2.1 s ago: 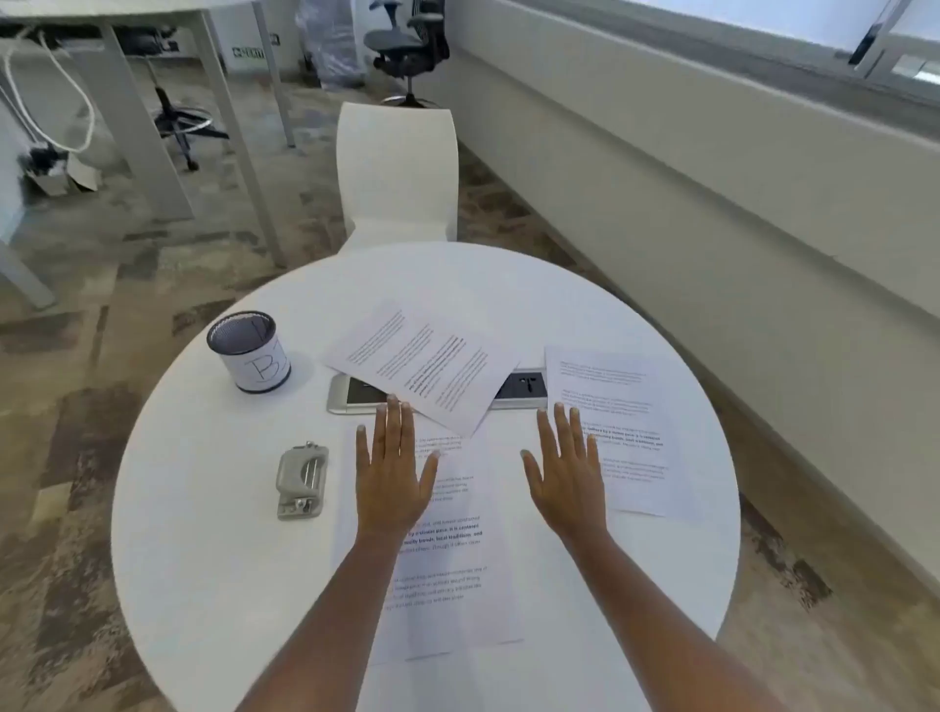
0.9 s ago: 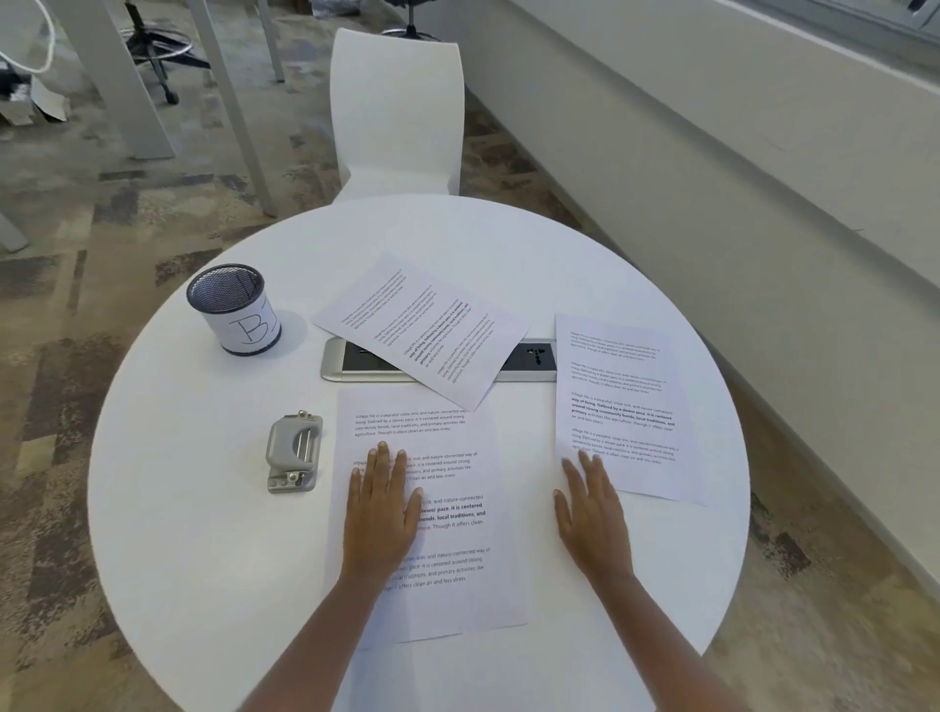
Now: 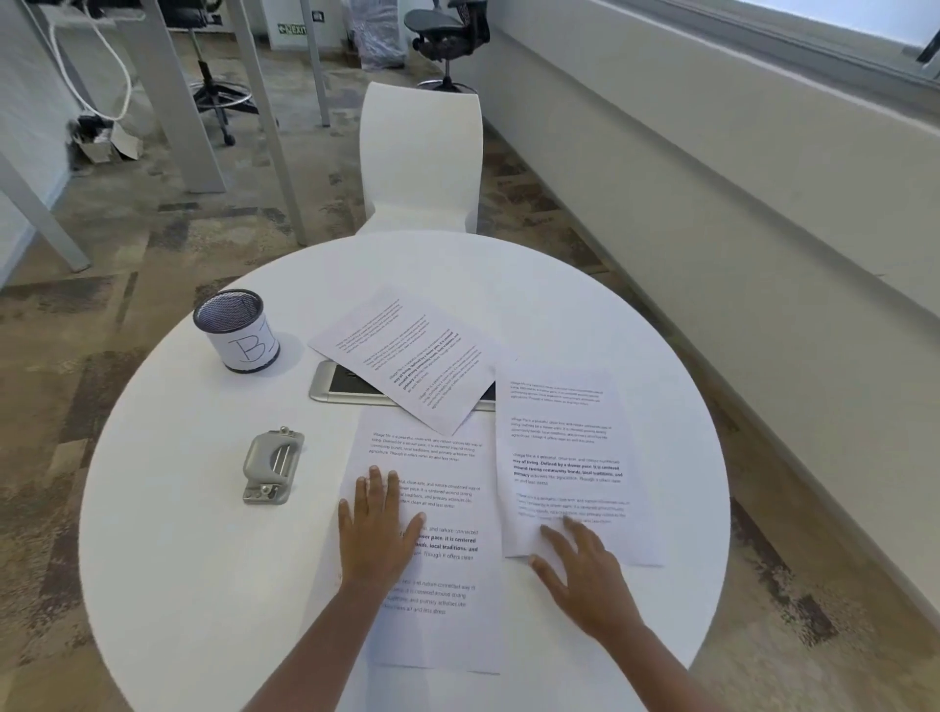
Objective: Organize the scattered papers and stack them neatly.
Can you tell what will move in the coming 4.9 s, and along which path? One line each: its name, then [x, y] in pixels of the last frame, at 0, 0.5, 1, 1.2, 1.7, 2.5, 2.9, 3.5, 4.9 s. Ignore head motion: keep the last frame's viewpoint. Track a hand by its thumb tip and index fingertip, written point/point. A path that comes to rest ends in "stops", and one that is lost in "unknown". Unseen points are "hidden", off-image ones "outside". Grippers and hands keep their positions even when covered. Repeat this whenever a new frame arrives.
printed paper sheet: [568, 462] [502, 500] [489, 499] [452, 517] [452, 521] [451, 512] [463, 506] [458, 504] hidden
printed paper sheet: [429, 529] [429, 529] [388, 469] hidden hidden hidden hidden hidden hidden
printed paper sheet: [410, 355] [410, 355] [410, 355] [410, 355] [410, 355] [412, 347] [414, 348] [407, 340] [449, 475]
left hand: [427, 493]/[388, 478] [423, 501]/[395, 467] [382, 507]/[357, 501] [403, 499]/[375, 495] [383, 456]/[368, 439] [418, 394]/[417, 383] [480, 392]/[450, 364] [460, 376]/[462, 370] [465, 585]/[469, 592]
right hand: [531, 555]/[540, 517] [482, 639]/[481, 593] [527, 551]/[552, 508] [485, 574]/[510, 522] [488, 515]/[505, 470] [479, 504]/[493, 461] [477, 504]/[494, 459] [473, 507]/[490, 463] [543, 487]/[543, 527]

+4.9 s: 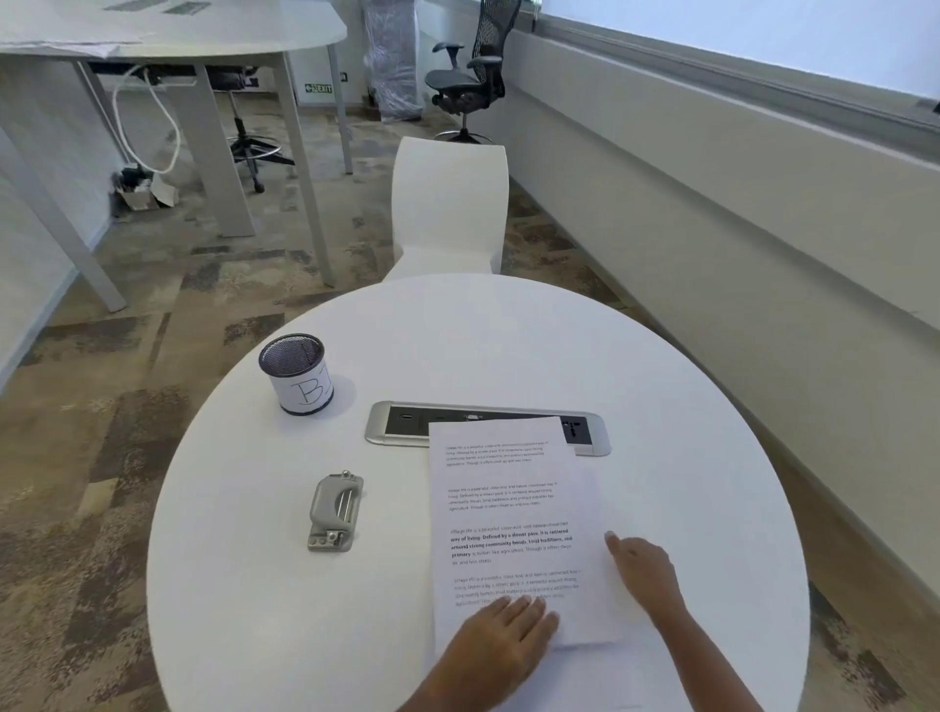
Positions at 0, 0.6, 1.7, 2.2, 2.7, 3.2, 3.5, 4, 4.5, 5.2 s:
printed paper sheet: [514, 521] [506, 525] [510, 509] [522, 484] [536, 445] [522, 448] [505, 452] [530, 518] [536, 503] [542, 485]
left hand: [544, 642]/[546, 650] [472, 574]/[446, 531] [446, 510]/[429, 496] [450, 465]/[457, 456] [457, 409]/[453, 400] [449, 430]/[455, 420] [436, 424]/[438, 405] [430, 484]/[435, 477] [431, 481]/[439, 480] [437, 477]/[440, 467]
right hand: [612, 535]/[617, 578] [557, 560]/[567, 574] [579, 554]/[574, 541] [585, 507]/[587, 483] [594, 460]/[614, 431] [584, 492]/[588, 474] [585, 542]/[586, 537] [591, 575]/[593, 552] [622, 537]/[620, 527] [626, 520]/[625, 511]

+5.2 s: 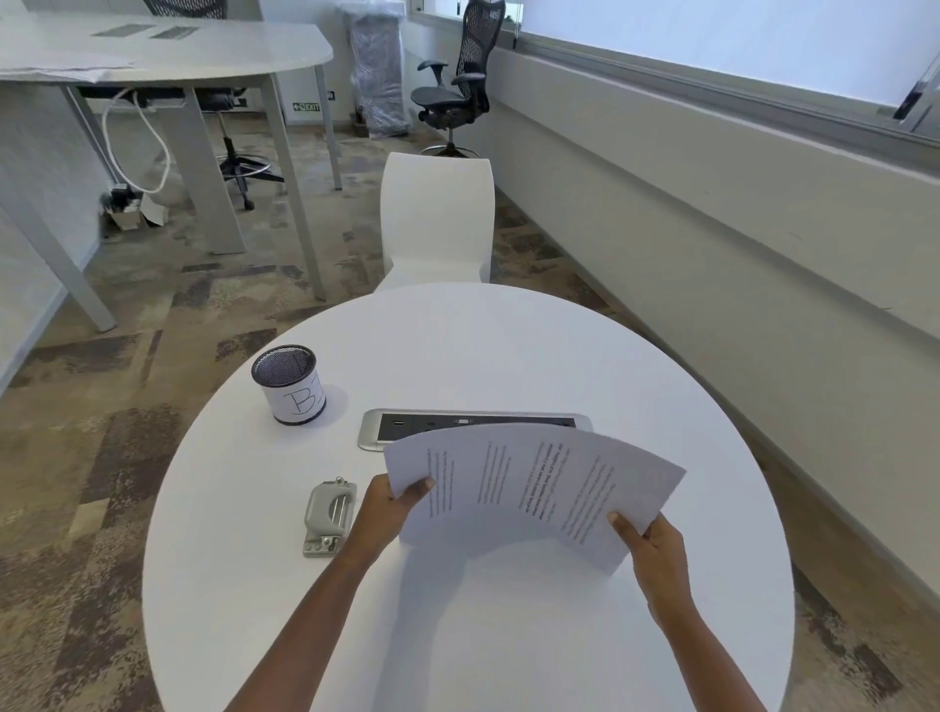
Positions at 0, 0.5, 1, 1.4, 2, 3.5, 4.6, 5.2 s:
printed paper sheet: [529, 482] [486, 484] [501, 526] [514, 542] [516, 450] [508, 530] [532, 471] [502, 475]
left hand: [428, 478]/[431, 469] [420, 476]/[422, 467] [447, 565]/[439, 554] [411, 511]/[429, 522] [457, 452]/[459, 438] [431, 546]/[434, 538] [416, 476]/[427, 468] [411, 493]/[417, 480]
right hand: [612, 514]/[611, 505] [605, 535]/[591, 537] [548, 584]/[540, 567] [599, 590]/[578, 566] [578, 512]/[566, 495] [574, 611]/[575, 587] [611, 531]/[608, 519] [602, 546]/[620, 548]

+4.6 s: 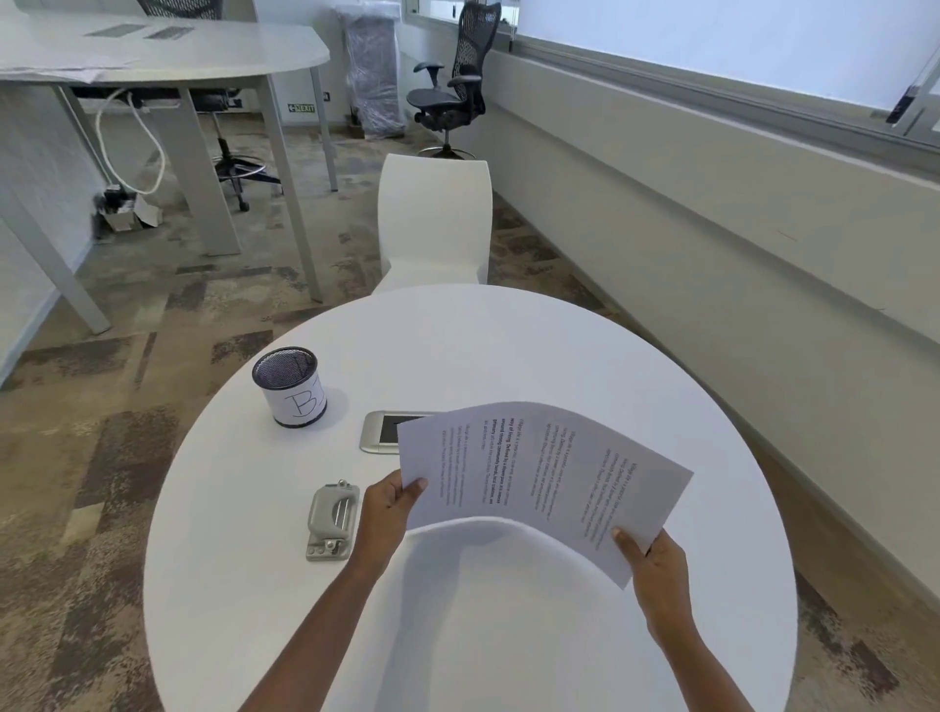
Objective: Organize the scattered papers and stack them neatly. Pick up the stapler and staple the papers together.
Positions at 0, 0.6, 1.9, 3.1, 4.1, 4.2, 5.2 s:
printed paper sheet: [536, 473] [506, 478] [523, 490] [519, 537] [516, 541] [519, 538] [511, 545]
gray metal hole punch: [332, 520] [332, 520] [332, 520] [332, 520] [398, 520] [398, 521] [414, 527]
left hand: [420, 479]/[431, 470] [415, 496]/[421, 483] [445, 501]/[459, 489] [326, 514]/[314, 518] [400, 510]/[387, 516] [400, 511]/[389, 515] [415, 513]/[404, 520]
right hand: [616, 533]/[613, 520] [606, 547]/[624, 549] [594, 545]/[576, 528] [592, 581]/[577, 559] [594, 577]/[579, 559] [596, 575]/[581, 556] [591, 581]/[572, 561]

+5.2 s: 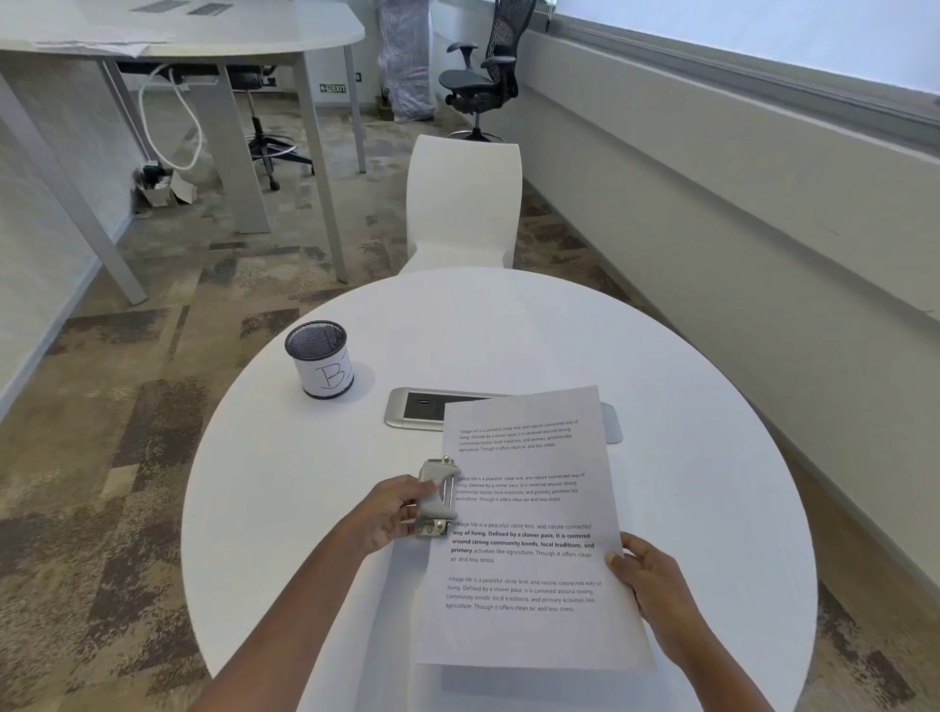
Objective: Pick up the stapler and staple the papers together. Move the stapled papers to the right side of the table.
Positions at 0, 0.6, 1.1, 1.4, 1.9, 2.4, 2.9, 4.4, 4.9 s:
printed paper sheet: [530, 521] [537, 522] [542, 521] [544, 521] [544, 522] [569, 517] [613, 530] [591, 532] [613, 464]
gray metal hole punch: [436, 498] [442, 501] [447, 496] [450, 491] [455, 492] [439, 491] [385, 484] [376, 483] [376, 483]
left hand: [437, 485]/[427, 491] [444, 494]/[445, 500] [442, 492]/[445, 493] [447, 486]/[451, 484] [457, 489]/[461, 483] [440, 484]/[443, 482] [388, 474]/[391, 474] [432, 463]/[427, 447] [519, 465]/[524, 480]
right hand: [609, 561]/[591, 540] [617, 566]/[599, 544] [621, 567]/[604, 547] [621, 569]/[604, 549] [622, 567]/[606, 547] [644, 565]/[630, 545] [688, 586]/[678, 560] [664, 583]/[653, 558] [679, 545]/[670, 522]

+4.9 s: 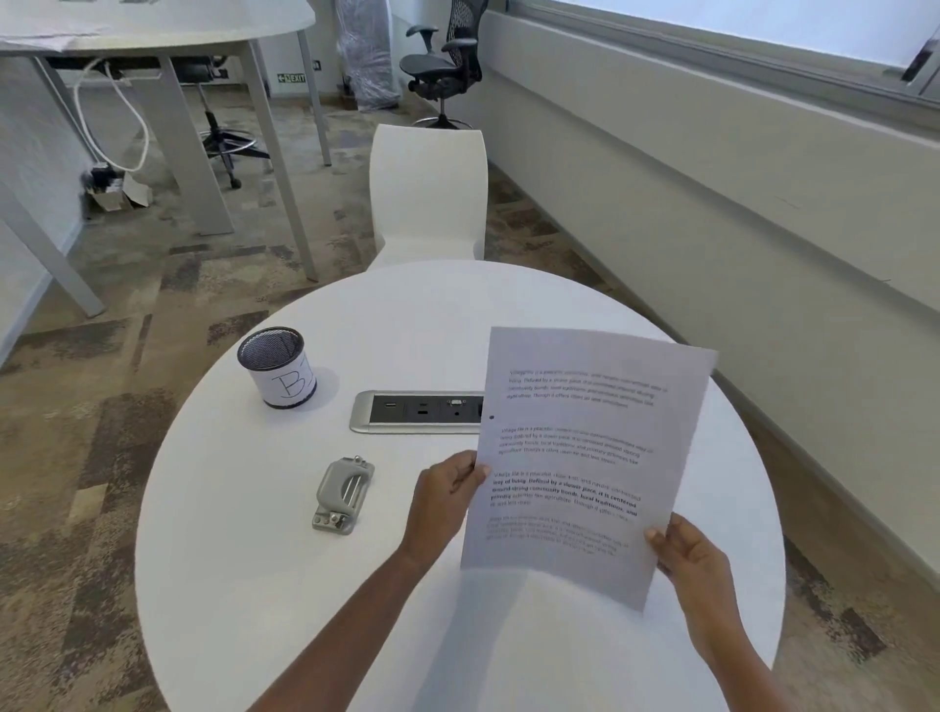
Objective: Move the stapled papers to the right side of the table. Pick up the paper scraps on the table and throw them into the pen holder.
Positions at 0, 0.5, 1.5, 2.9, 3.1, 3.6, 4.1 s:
printed paper sheet: [580, 458] [599, 460] [661, 549] [674, 532] stops
tiny paper scraps: [428, 519] [428, 519] [428, 519] [483, 503] [446, 487] [438, 486] [442, 478]
left hand: [484, 467]/[490, 481] [502, 485]/[507, 495] [600, 548]/[596, 548] [311, 526]/[316, 519] [269, 521]/[262, 521] [272, 505]/[264, 503] [272, 485]/[270, 478]
right hand: [648, 535]/[638, 513] [671, 510]/[660, 496] [744, 559]/[736, 553] [481, 505]/[472, 504] [439, 490]/[436, 481] [432, 479]/[432, 480] [437, 492]/[437, 492]

